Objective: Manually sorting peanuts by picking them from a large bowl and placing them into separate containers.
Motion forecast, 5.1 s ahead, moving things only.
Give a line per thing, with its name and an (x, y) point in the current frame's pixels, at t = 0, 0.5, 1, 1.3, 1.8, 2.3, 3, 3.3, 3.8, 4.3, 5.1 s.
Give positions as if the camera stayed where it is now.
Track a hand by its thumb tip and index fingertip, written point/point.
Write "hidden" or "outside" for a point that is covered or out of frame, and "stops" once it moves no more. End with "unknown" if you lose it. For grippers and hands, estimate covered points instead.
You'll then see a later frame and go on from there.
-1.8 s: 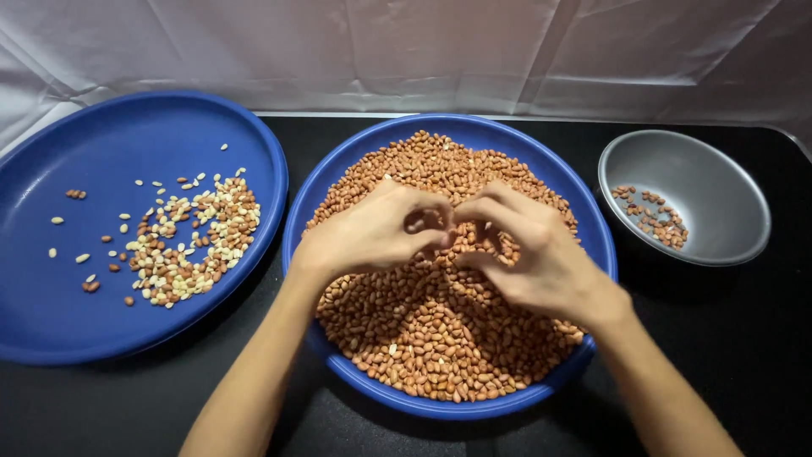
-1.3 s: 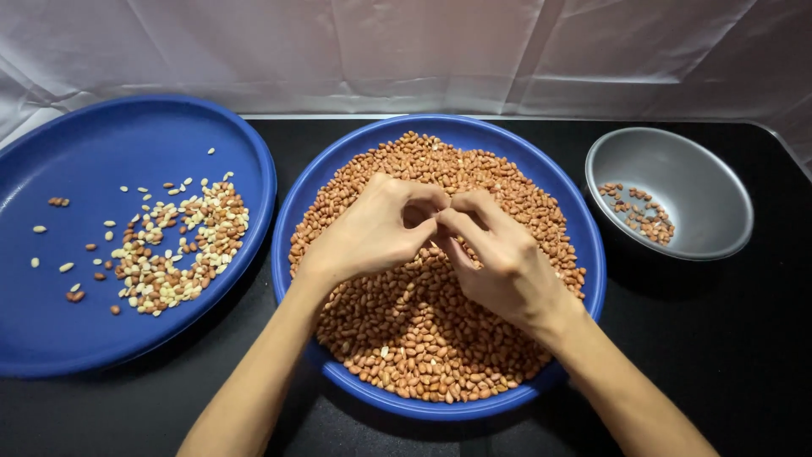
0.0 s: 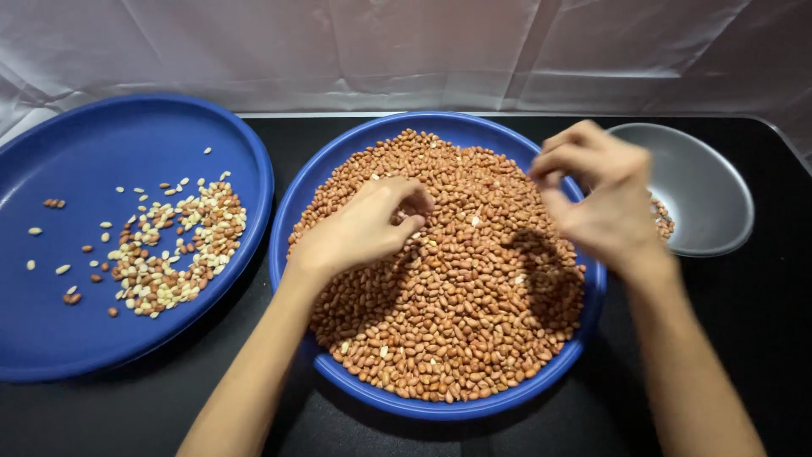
left hand: (423, 219)/(431, 212) (520, 298)/(522, 272) (416, 259)/(430, 234) (397, 227)/(379, 192) (447, 242)/(431, 193) (422, 229)/(440, 196) (404, 241)/(416, 242) (420, 268)/(430, 253) (437, 281)/(438, 264) (459, 296)/(465, 276) (461, 276)/(472, 263)
right hand: (543, 180)/(532, 182) (635, 182)/(621, 176) (511, 241)/(503, 197) (482, 250)/(472, 209) (438, 256)/(436, 217) (461, 252)/(453, 234) (491, 248)/(472, 259) (494, 266)/(480, 274) (464, 297)/(479, 294) (512, 269)/(504, 264) (511, 267)/(508, 272)

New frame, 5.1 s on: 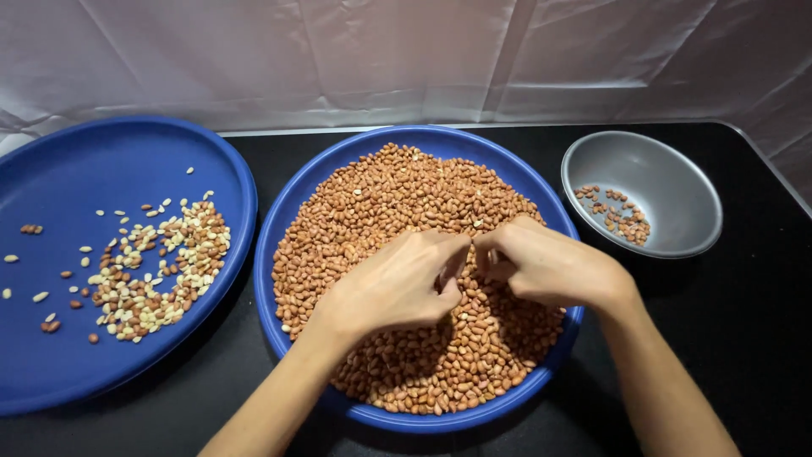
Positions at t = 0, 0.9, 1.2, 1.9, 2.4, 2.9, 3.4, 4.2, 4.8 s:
left hand: (447, 288)/(458, 274) (465, 310)/(463, 296) (460, 317)/(480, 290) (436, 306)/(455, 268) (436, 297)/(439, 290) (409, 307)/(405, 310) (417, 296)/(428, 290) (410, 308)/(411, 312) (412, 306)/(400, 312)
right hand: (497, 277)/(494, 282) (491, 306)/(496, 296) (502, 296)/(508, 279) (477, 325)/(494, 314) (478, 314)/(486, 307) (467, 327)/(472, 313) (480, 305)/(474, 303) (463, 318)/(460, 319) (456, 329)/(454, 324)

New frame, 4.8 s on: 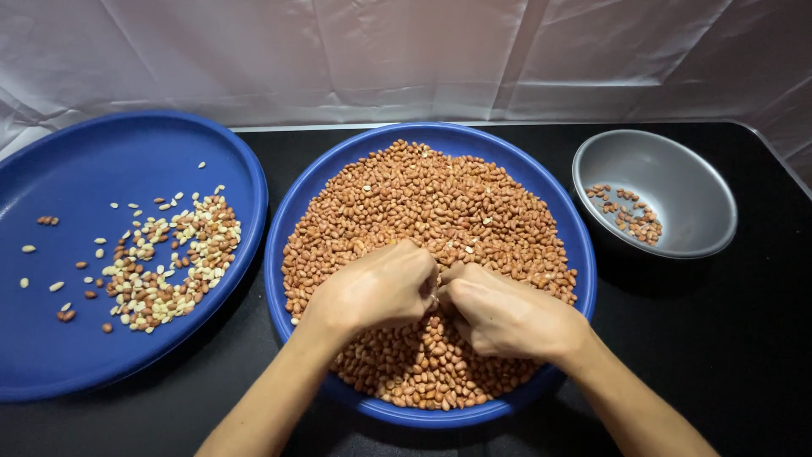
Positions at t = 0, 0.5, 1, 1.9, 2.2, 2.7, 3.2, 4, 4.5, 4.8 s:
left hand: (421, 301)/(408, 307) (425, 296)/(409, 294) (406, 268)/(409, 248) (421, 260)/(439, 241) (385, 231)/(369, 212) (430, 228)/(413, 215) (432, 232)/(436, 226) (412, 263)/(430, 233) (428, 305)/(445, 278) (433, 307)/(448, 286)
right hand: (464, 325)/(462, 320) (464, 287)/(455, 278) (622, 196)/(615, 181) (502, 226)/(492, 204) (506, 245)/(483, 204) (470, 257)/(438, 223) (498, 270)/(448, 252) (485, 271)/(443, 274) (491, 264)/(456, 276) (485, 258)/(452, 263)

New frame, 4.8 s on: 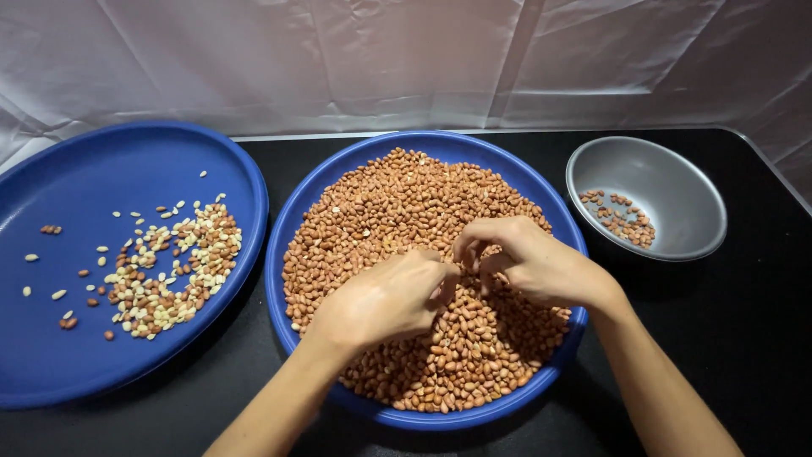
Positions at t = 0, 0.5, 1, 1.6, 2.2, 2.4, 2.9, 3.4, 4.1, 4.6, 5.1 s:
pale peanut: hidden hidden (439, 256) (428, 258) (422, 261) (423, 259) (437, 258) (452, 256) hidden hidden hidden
left hand: (431, 311)/(446, 290) (436, 310)/(456, 292) (437, 273)/(453, 254) (443, 286)/(433, 280) (447, 300)/(421, 286) (439, 285)/(426, 282) (435, 269)/(446, 253) (446, 263)/(452, 261) (418, 255)/(422, 248) (293, 205)/(293, 211) (329, 219)/(318, 187)
right hand: (482, 262)/(449, 267) (483, 245)/(465, 251) (503, 284)/(499, 282) (509, 286)/(507, 284) (496, 295)/(509, 287) (498, 297)/(514, 290) (498, 267)/(498, 271) (454, 244)/(458, 249) (453, 234)/(471, 248) (452, 253)/(471, 267) (425, 310)/(411, 297)

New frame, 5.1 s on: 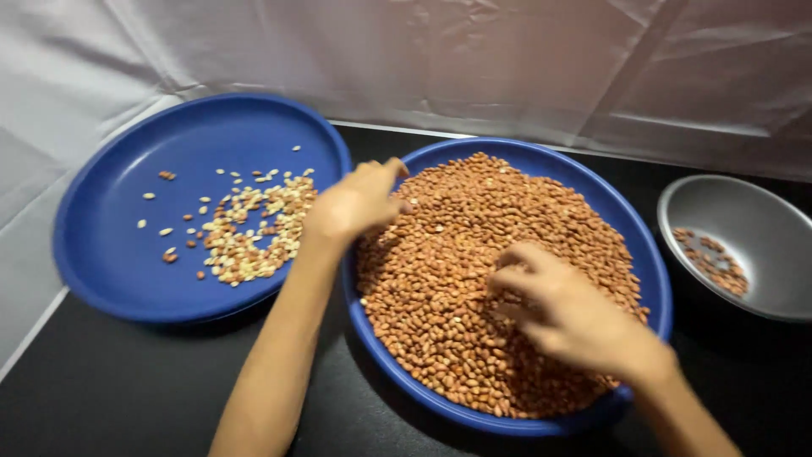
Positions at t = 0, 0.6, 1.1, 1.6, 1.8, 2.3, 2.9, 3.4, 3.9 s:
left hand: (409, 208)/(403, 177) (434, 236)/(454, 239) (466, 249)/(471, 234) (487, 278)/(504, 256) (487, 282)/(509, 268) (492, 283)/(518, 267) (491, 274)/(518, 255) (507, 296)/(517, 285) (510, 292)/(521, 280)
right hand: (497, 312)/(484, 297) (476, 328)/(439, 308) (544, 252)/(537, 252) (548, 264)/(524, 267) (555, 268)/(528, 268) (580, 267)/(536, 258) (571, 274)/(544, 269) (554, 320)/(565, 313) (559, 304)/(557, 296)

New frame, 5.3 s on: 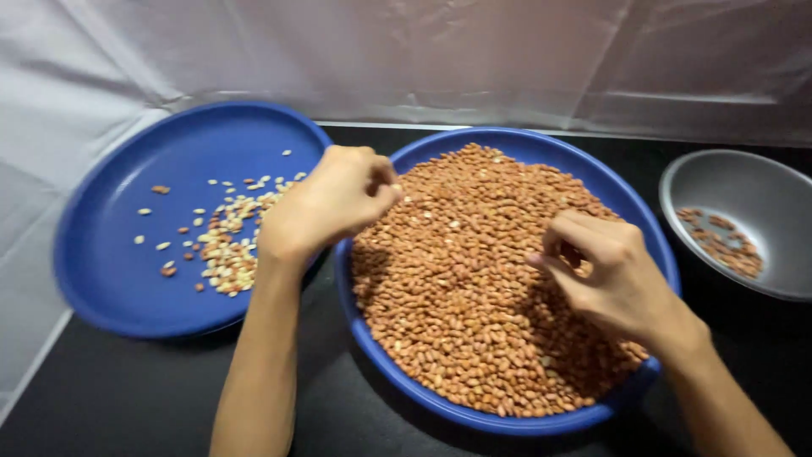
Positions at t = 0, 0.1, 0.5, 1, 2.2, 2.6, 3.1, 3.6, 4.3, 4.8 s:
left hand: (394, 189)/(394, 202) (322, 178)/(331, 202) (346, 196)/(369, 167) (493, 295)/(535, 280) (512, 331)/(515, 322) (507, 355)/(532, 338) (509, 359)/(547, 339) (509, 297)/(532, 276) (524, 347)/(548, 319) (514, 340)/(541, 327)
right hand: (530, 260)/(558, 266) (532, 259)/(559, 266) (532, 264)/(550, 267) (569, 372)/(604, 364) (591, 316)/(603, 322) (611, 323)/(603, 315) (604, 321)/(595, 314) (551, 304)/(553, 311) (575, 323)/(562, 321) (558, 351)/(563, 357)

